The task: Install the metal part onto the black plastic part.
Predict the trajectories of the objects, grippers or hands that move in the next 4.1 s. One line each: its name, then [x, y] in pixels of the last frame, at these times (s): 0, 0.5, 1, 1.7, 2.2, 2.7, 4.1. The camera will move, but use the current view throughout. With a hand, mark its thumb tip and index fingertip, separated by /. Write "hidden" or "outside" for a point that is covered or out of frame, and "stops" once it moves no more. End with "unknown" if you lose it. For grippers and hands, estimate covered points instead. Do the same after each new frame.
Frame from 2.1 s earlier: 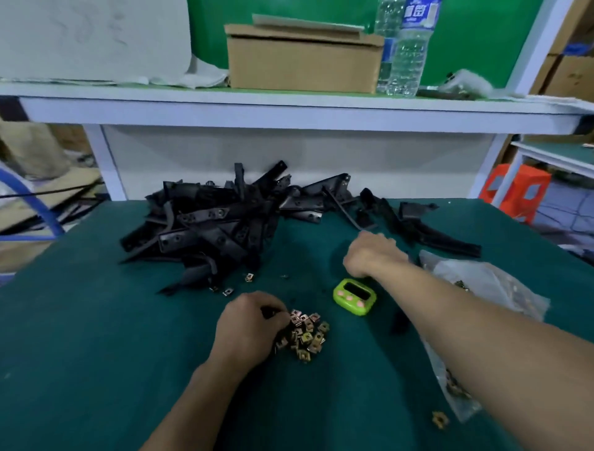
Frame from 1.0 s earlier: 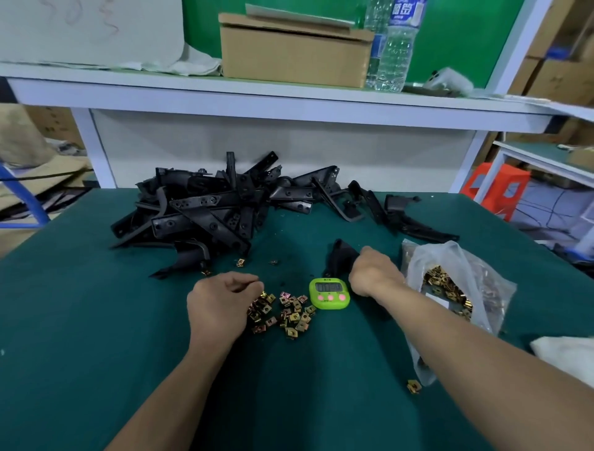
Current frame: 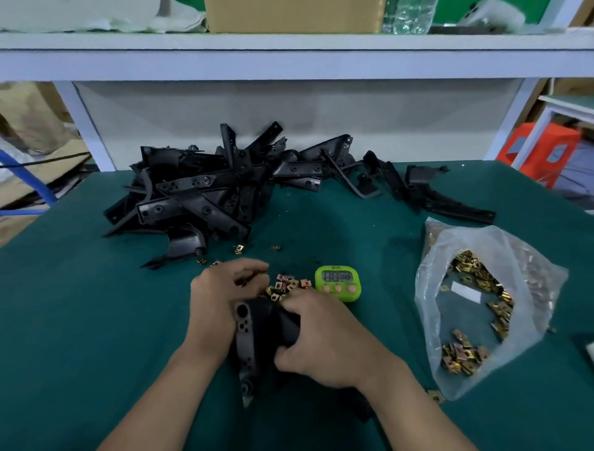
black angled plastic part: [275, 327] [319, 329] [339, 312] [320, 308] [322, 314] [313, 334] [329, 304]
small brass metal clip: hidden hidden hidden [288, 283] hidden hidden [310, 302]
left hand: [267, 279]/[270, 269] [285, 287]/[275, 273] [261, 274]/[271, 264] [282, 290]/[292, 275] [293, 319]/[297, 322] [285, 341]/[287, 346] [325, 310]/[309, 320]
right hand: [274, 347]/[296, 340] [318, 355]/[326, 336] [322, 336]/[325, 312] [336, 312]/[324, 281] [350, 317]/[325, 284] [348, 323]/[331, 315] [352, 309]/[338, 287]

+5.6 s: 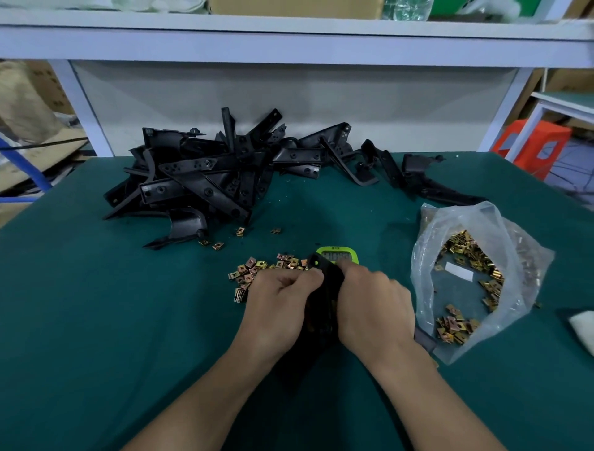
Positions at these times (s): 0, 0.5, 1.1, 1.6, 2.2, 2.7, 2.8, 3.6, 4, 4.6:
black angled plastic part: [325, 288] [340, 274] [332, 280] [330, 280] [336, 276] [336, 274] [337, 276] [337, 279] [346, 277] [336, 278]
small brass metal clip: hidden [336, 255] [325, 263] [324, 263] [332, 257] [332, 256] [332, 257] [330, 260] [338, 254] [327, 258]
small brass metal clip: hidden hidden hidden [308, 266] [315, 280] [321, 289] [321, 287] [327, 293] [337, 287] [331, 286]
left hand: [316, 270]/[294, 308] [272, 269]/[281, 266] [286, 281]/[283, 284] [301, 266]/[307, 268] [317, 290]/[319, 267] [320, 292]/[321, 281] [318, 290]/[320, 281] [333, 296]/[327, 291] [331, 282]/[346, 293] [326, 279]/[335, 300]
right hand: [348, 296]/[333, 270] [349, 286]/[353, 273] [340, 291]/[331, 255] [339, 294]/[332, 258] [342, 290]/[336, 256] [344, 290]/[337, 257] [344, 291]/[337, 257] [334, 299]/[328, 262] [329, 301]/[330, 270] [328, 298]/[334, 268]

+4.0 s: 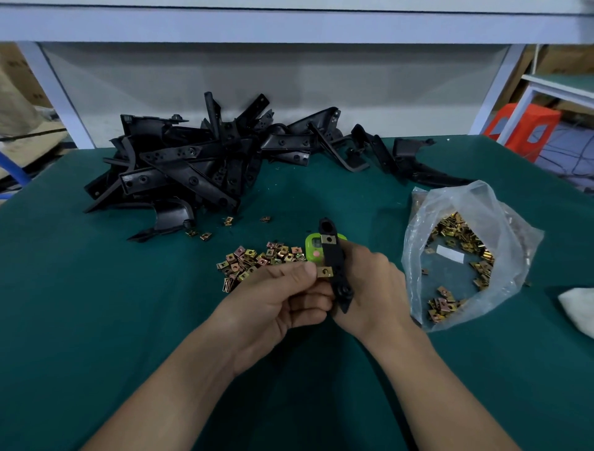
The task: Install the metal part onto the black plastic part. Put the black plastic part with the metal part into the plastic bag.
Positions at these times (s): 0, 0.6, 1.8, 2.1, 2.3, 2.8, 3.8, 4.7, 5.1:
black angled plastic part: [336, 263] [327, 265] [320, 230] [413, 200] [546, 229] outside hidden hidden hidden
small brass metal clip: [328, 240] [317, 245] [275, 205] [364, 163] [500, 163] outside hidden hidden hidden
small brass metal clip: [325, 272] [320, 271] [274, 235] [353, 202] [469, 202] hidden hidden hidden hidden
left hand: [319, 267]/[334, 278] [314, 264]/[324, 286] [295, 234]/[289, 250] [370, 209]/[351, 238] [497, 211]/[470, 233] outside outside [260, 253]/[260, 244] [248, 250]/[249, 253]
right hand: [319, 287]/[320, 257] [318, 285]/[324, 255] [342, 279]/[342, 246] [427, 275]/[439, 266] [553, 315]/[539, 276] outside outside/[579, 165] [252, 201]/[250, 185] [210, 202]/[208, 175]

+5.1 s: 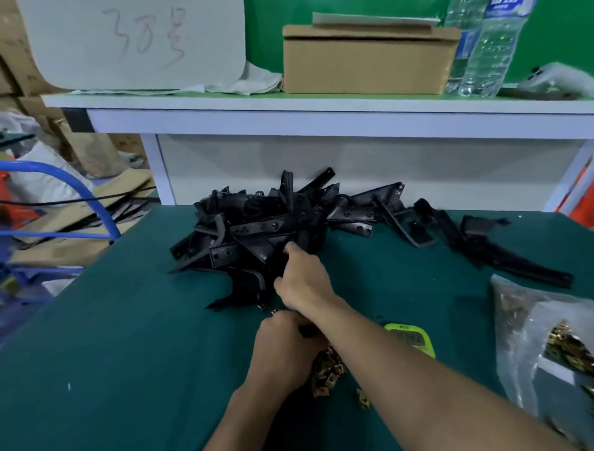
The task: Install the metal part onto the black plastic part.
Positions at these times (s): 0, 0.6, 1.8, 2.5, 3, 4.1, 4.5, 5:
black angled plastic part: hidden [417, 311] [376, 333] [398, 343] [398, 344] [388, 385] [385, 401] [385, 401]
left hand: [320, 335]/[322, 338] [318, 339]/[323, 329] [304, 333]/[306, 313] [313, 323]/[321, 324] [353, 379]/[348, 361] [299, 331]/[309, 351] [353, 342]/[353, 361] [368, 343]/[370, 368]
right hand: [282, 275]/[282, 247] [393, 352]/[387, 321] [389, 371]/[389, 347] [420, 386]/[411, 364] [420, 387]/[410, 364] [413, 414]/[416, 402] [375, 365]/[375, 338] [367, 368]/[366, 360]

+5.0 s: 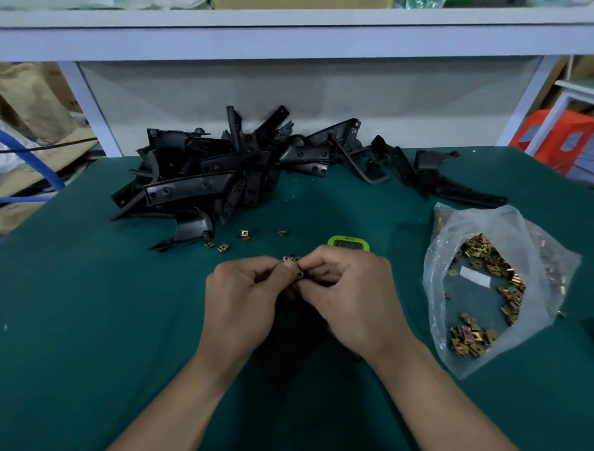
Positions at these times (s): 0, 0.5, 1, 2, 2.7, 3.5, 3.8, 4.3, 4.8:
black angled plastic part: [302, 312] [302, 312] [302, 312] [295, 270] [293, 273] [306, 256] [359, 245] [354, 249] [337, 257]
small brass metal clip: hidden hidden hidden [254, 252] [271, 264] [292, 241] [362, 215] [346, 223] [330, 231]
left hand: [293, 259]/[297, 282] [236, 239]/[244, 246] [248, 253]/[249, 253] [245, 252]/[253, 258] [262, 259]/[277, 265] [267, 250]/[279, 246] [252, 261]/[266, 258] [301, 286]/[308, 265] [274, 267]/[290, 255]
right hand: [295, 282]/[291, 274] [317, 271]/[300, 265] [318, 270]/[310, 266] [312, 280]/[323, 272] [312, 285]/[318, 276] [317, 267]/[325, 260] [345, 268]/[357, 269] [318, 279]/[327, 287] [337, 274]/[334, 271]

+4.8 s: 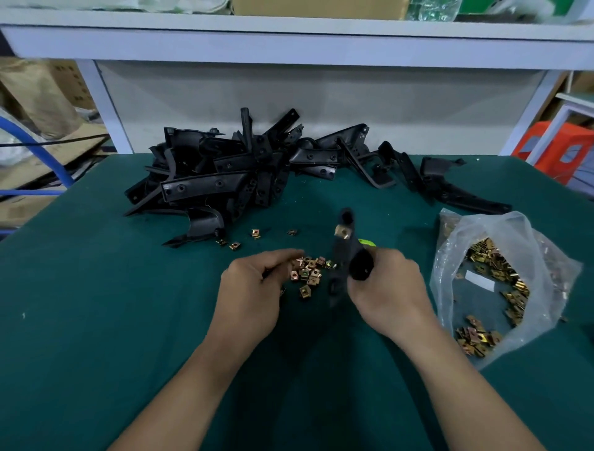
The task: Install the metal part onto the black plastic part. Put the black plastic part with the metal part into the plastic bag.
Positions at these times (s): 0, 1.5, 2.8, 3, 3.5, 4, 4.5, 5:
black angled plastic part: [353, 256] [343, 264] [344, 276] [427, 289] outside outside hidden hidden
small brass metal clip: [343, 232] [328, 249] [301, 244] [367, 239] hidden hidden hidden hidden
left hand: [287, 265]/[305, 253] [315, 278]/[319, 273] [312, 255]/[321, 247] [380, 247]/[395, 259] outside outside outside [274, 223]/[289, 215]
right hand: [348, 274]/[345, 271] [359, 286]/[358, 272] [344, 317]/[335, 299] [425, 340]/[408, 304] outside outside outside [411, 198]/[403, 184]

